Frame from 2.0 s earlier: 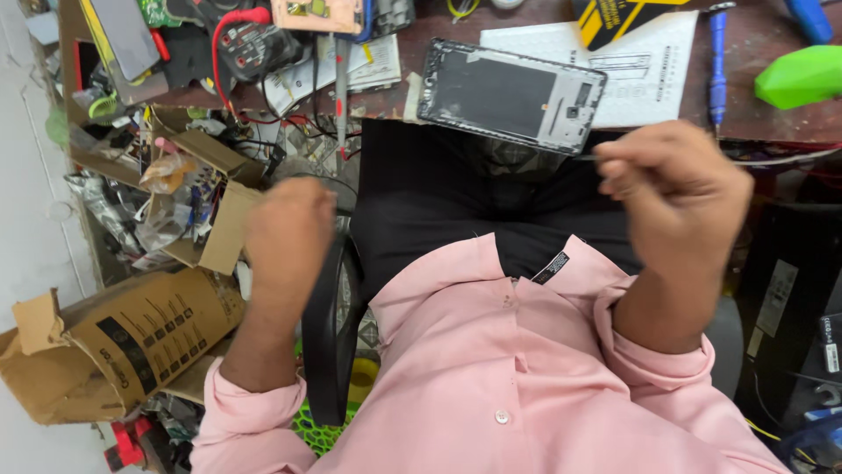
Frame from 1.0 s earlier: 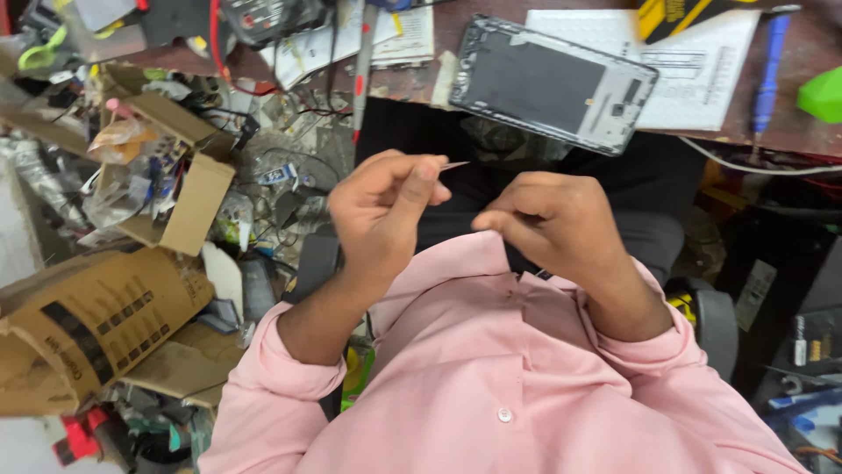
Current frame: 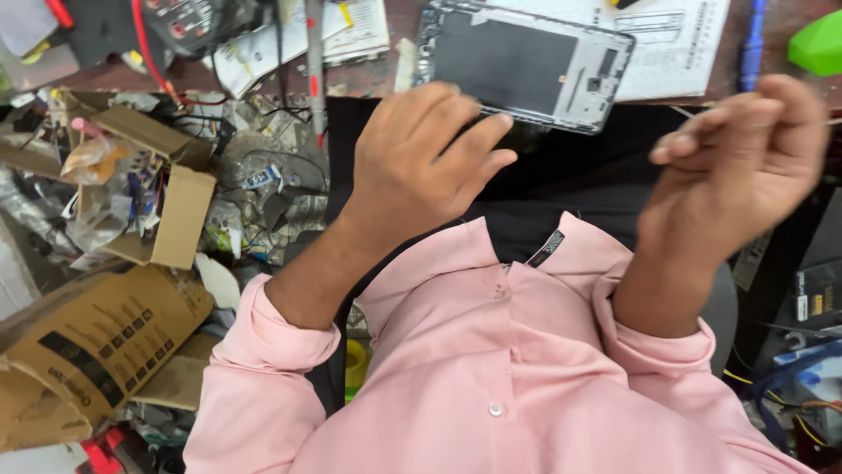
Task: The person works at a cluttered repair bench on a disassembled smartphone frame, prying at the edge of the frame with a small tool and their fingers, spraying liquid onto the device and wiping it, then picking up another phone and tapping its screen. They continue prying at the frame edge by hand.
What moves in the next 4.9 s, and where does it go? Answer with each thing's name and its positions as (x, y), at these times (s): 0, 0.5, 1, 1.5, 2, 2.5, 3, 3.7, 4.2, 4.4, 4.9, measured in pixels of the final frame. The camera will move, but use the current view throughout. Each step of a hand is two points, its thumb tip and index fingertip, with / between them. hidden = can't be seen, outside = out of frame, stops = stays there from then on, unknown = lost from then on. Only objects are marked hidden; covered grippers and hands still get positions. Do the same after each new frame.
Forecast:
disassembled smartphone frame: (524, 65) (528, 44) (521, 40) stops
small thin metal blade: (539, 135) (610, 95) (595, 77) (589, 72) stops
left hand: (505, 153)/(494, 124) (574, 88)/(564, 55) (579, 65)/(567, 33) (571, 58)/(566, 29) (573, 61)/(566, 31) (568, 57)/(559, 30) (570, 59)/(564, 32) (567, 59)/(564, 30) (575, 71)/(566, 39) (569, 67)/(563, 37) (571, 64)/(564, 34)
right hand: (757, 104)/(745, 97) (605, 109)/(617, 84) (596, 93)/(603, 74) (592, 86)/(597, 68) (590, 87)/(597, 68) (586, 82)/(591, 65) (586, 85)/(593, 69) (581, 83)/(585, 79) (586, 91)/(591, 78) (582, 89)/(585, 77) (582, 86)/(588, 73)

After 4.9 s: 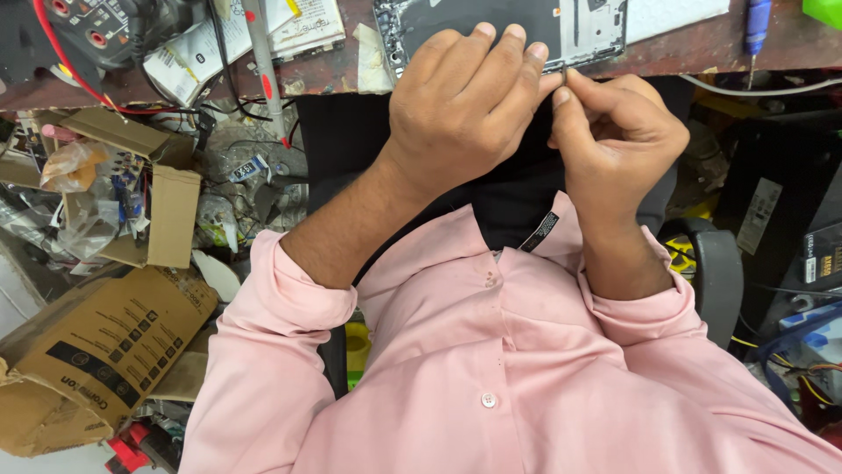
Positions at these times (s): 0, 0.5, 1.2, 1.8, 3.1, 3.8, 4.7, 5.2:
disassembled smartphone frame: (500, 21) (492, 12) (497, 11) outside outside outside outside outside
small thin metal blade: (564, 78) (554, 72) (549, 72) (553, 61) (549, 59) (547, 64) (535, 62) (535, 61)
left hand: (542, 73)/(532, 43) (533, 65)/(525, 32) (531, 67)/(530, 29) (528, 52)/(523, 18) (507, 53)/(515, 9) (510, 55)/(519, 12) (502, 60)/(510, 8) (501, 62)/(512, 14)
right hand: (559, 88)/(565, 75) (554, 83)/(558, 75) (553, 81)/(555, 74) (551, 73)/(551, 71) (544, 73)/(551, 56) (546, 76)/(548, 65) (541, 78)/(541, 58) (537, 75)/(539, 58)

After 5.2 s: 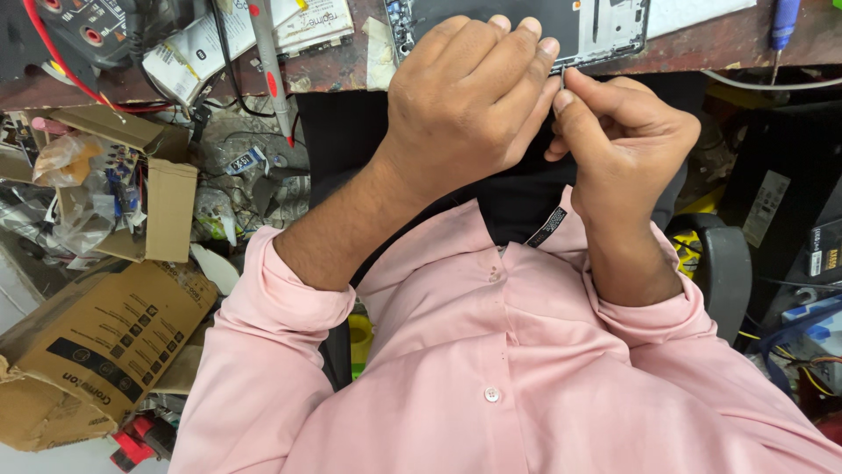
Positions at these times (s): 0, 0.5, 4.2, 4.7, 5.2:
disassembled smartphone frame: (516, 18) (518, 35) (485, 104) (482, 110) (483, 118)
green spray bottle with white nozzle: hidden hidden (445, 216) (499, 204) (530, 204)
left hand: (532, 84)/(547, 38) (530, 95)/(544, 51) (397, 133)/(409, 75) (392, 150)/(391, 87) (403, 158)/(397, 97)
right hand: (564, 93)/(567, 76) (559, 101)/(567, 82) (440, 184)/(460, 153) (485, 160)/(514, 139) (513, 157)/(540, 140)

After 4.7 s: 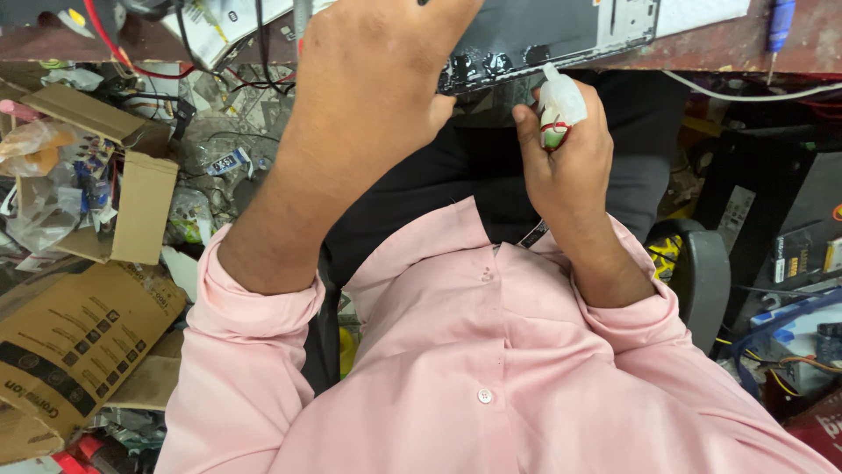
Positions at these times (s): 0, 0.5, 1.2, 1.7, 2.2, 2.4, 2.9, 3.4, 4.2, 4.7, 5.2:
disassembled smartphone frame: (542, 26) (547, 29) (558, 33) (577, 28) (585, 19) (586, 17) (610, 12) (597, 11) (559, 3) outside outside
green spray bottle with white nozzle: (558, 116) (585, 114) (542, 129) (691, 71) outside stops
left hand: (440, 78)/outside (453, 83)/outside (457, 88)/outside (464, 94)/outside (509, 103)/outside (523, 95)/outside (567, 65)/(554, 14) (524, 40)/(568, 4) (590, 74)/(586, 42) (598, 66)/(594, 33) (597, 64)/(596, 34)
right hand: (520, 106)/(548, 86) (546, 105)/(573, 88) (510, 124)/(535, 101) unknown

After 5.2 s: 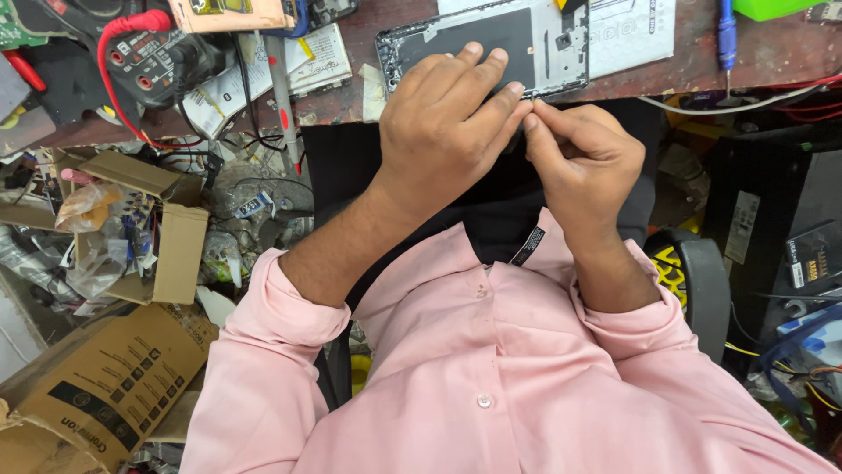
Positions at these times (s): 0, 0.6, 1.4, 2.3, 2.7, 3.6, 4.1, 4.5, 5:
disassembled smartphone frame: (483, 51) (486, 63) (483, 123) (500, 164) (487, 152) (484, 107) (479, 102) (491, 90) (500, 77)
small thin metal blade: (533, 105) (531, 112) hidden hidden hidden (565, 125) (566, 125) (566, 125) (552, 124)
left hand: (521, 105)/(512, 82) (524, 116)/(513, 95) (514, 159)/(506, 148) (526, 193)/(521, 179) (510, 175)/(500, 167) (524, 164)/(503, 140) (524, 155)/(503, 137) (531, 151)/(520, 107) (526, 131)/(520, 95)
right hand: (529, 119)/(534, 101) (529, 129)/(536, 112) (520, 163)/(523, 146) (535, 201)/(536, 182) (523, 193)/(529, 177) (557, 133)/(567, 123) (558, 138)/(584, 105) (558, 143)/(577, 117) (549, 139)/(555, 124)

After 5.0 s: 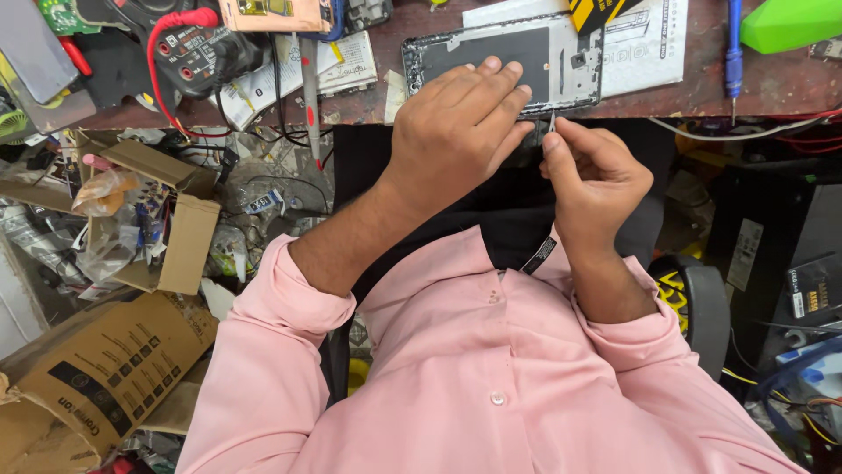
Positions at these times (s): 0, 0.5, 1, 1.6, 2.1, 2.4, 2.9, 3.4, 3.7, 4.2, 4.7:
disassembled smartphone frame: (503, 68) (502, 59) (501, 61) (502, 64) (499, 63) (501, 63) (498, 57) (495, 62) (492, 63) (496, 65) (469, 82)
small thin metal blade: (553, 122) (542, 112) (536, 117) (537, 117) (535, 112) (536, 109) (531, 111) (535, 108) (532, 108) hidden hidden
left hand: (526, 125)/(521, 88) (528, 112)/(520, 77) (529, 116)/(521, 84) (530, 115)/(521, 85) (519, 113)/(519, 84) (523, 113)/(519, 84) (516, 112)/(517, 77) (508, 116)/(512, 80) (504, 118)/(509, 82) (511, 113)/(512, 83) (468, 121)/(480, 105)
right hand: (549, 138)/(556, 123) (543, 125)/(549, 109) (540, 131)/(543, 115) (539, 129)/(543, 114) (535, 124)/(539, 110) (538, 125)/(542, 111) (535, 123)/(540, 111) (533, 121)/(538, 111) (530, 121)/(535, 110) (526, 122)/(532, 111) (526, 147)/(544, 136)

